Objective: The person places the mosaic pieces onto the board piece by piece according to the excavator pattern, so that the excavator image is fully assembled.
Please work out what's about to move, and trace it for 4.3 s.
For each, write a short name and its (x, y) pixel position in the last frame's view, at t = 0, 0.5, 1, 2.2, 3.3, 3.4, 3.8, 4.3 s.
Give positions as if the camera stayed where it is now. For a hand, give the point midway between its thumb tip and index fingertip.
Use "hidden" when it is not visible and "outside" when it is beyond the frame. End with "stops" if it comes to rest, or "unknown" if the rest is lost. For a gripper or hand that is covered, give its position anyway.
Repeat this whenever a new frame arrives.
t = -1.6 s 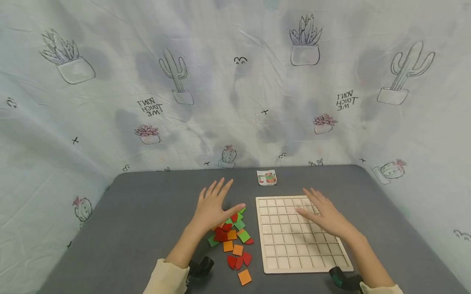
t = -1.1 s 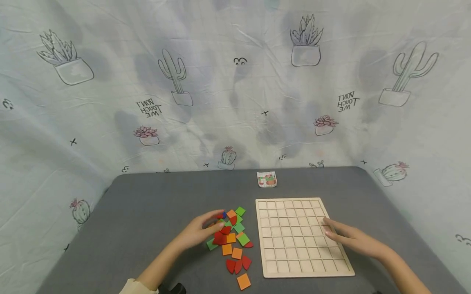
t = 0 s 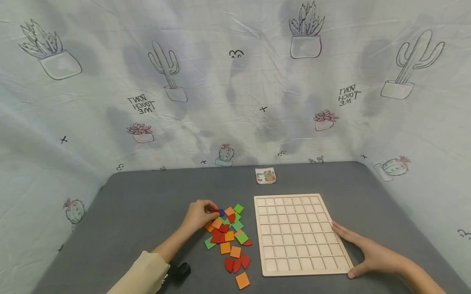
red quarter-circle tile: (216, 212) (215, 211) (213, 208) (249, 208) (265, 217) stops
left hand: (216, 214) (217, 214) (215, 210) (251, 209) (267, 220) (266, 220) (265, 218) (239, 209)

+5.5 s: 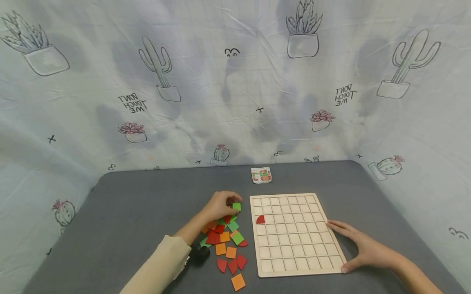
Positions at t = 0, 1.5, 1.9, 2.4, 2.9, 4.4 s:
bright green square tile: (236, 207) (267, 217) stops
left hand: (238, 209) (270, 219) (272, 221) (273, 222) (271, 217) (228, 208)

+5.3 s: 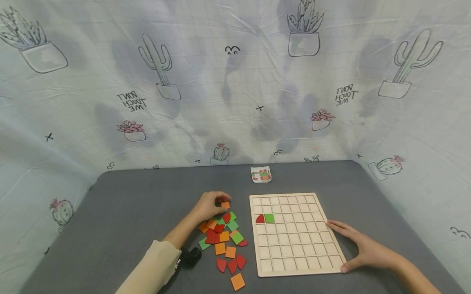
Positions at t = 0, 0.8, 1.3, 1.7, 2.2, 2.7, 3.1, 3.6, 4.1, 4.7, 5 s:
orange square tile: (225, 205) (228, 206) (242, 213) (261, 215) (273, 216) (280, 217) stops
left hand: (227, 207) (230, 207) (244, 213) (264, 215) (277, 217) (282, 220) (283, 220) (276, 217) (245, 216) (213, 224) (206, 237)

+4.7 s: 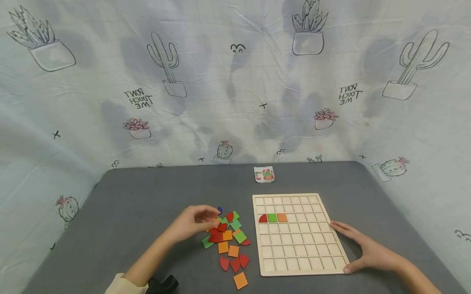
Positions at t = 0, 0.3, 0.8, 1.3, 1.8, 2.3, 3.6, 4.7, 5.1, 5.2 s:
mint green square tile: (208, 243) (208, 243) (208, 243) (204, 245) (202, 243) (223, 236) (264, 228) stops
left hand: (215, 222) (208, 235) (211, 243) (208, 247) (206, 246) (225, 239) (267, 232) (249, 222) (217, 214) (213, 215)

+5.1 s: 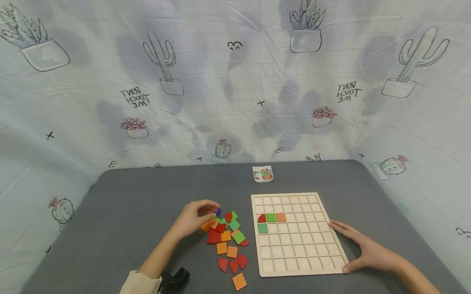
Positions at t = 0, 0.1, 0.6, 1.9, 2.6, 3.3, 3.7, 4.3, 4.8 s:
orange square tile: (214, 225) (214, 225) (213, 224) (217, 222) (251, 232) (262, 239) stops
left hand: (215, 214) (211, 215) (213, 227) (217, 223) (252, 236) (265, 243) (266, 243) (252, 229) (232, 218)

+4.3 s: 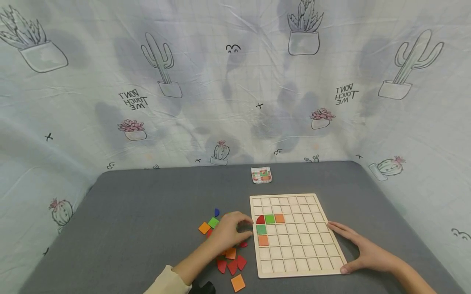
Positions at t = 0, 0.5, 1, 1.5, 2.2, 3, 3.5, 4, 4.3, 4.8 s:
red quarter-circle tile: (227, 219) (227, 219) (229, 219) (229, 220) (232, 221) (259, 254) (260, 255) (262, 252) stops
left hand: (251, 231) (231, 220) (232, 222) (232, 223) (236, 223) (264, 258) (264, 259) (266, 255) stops

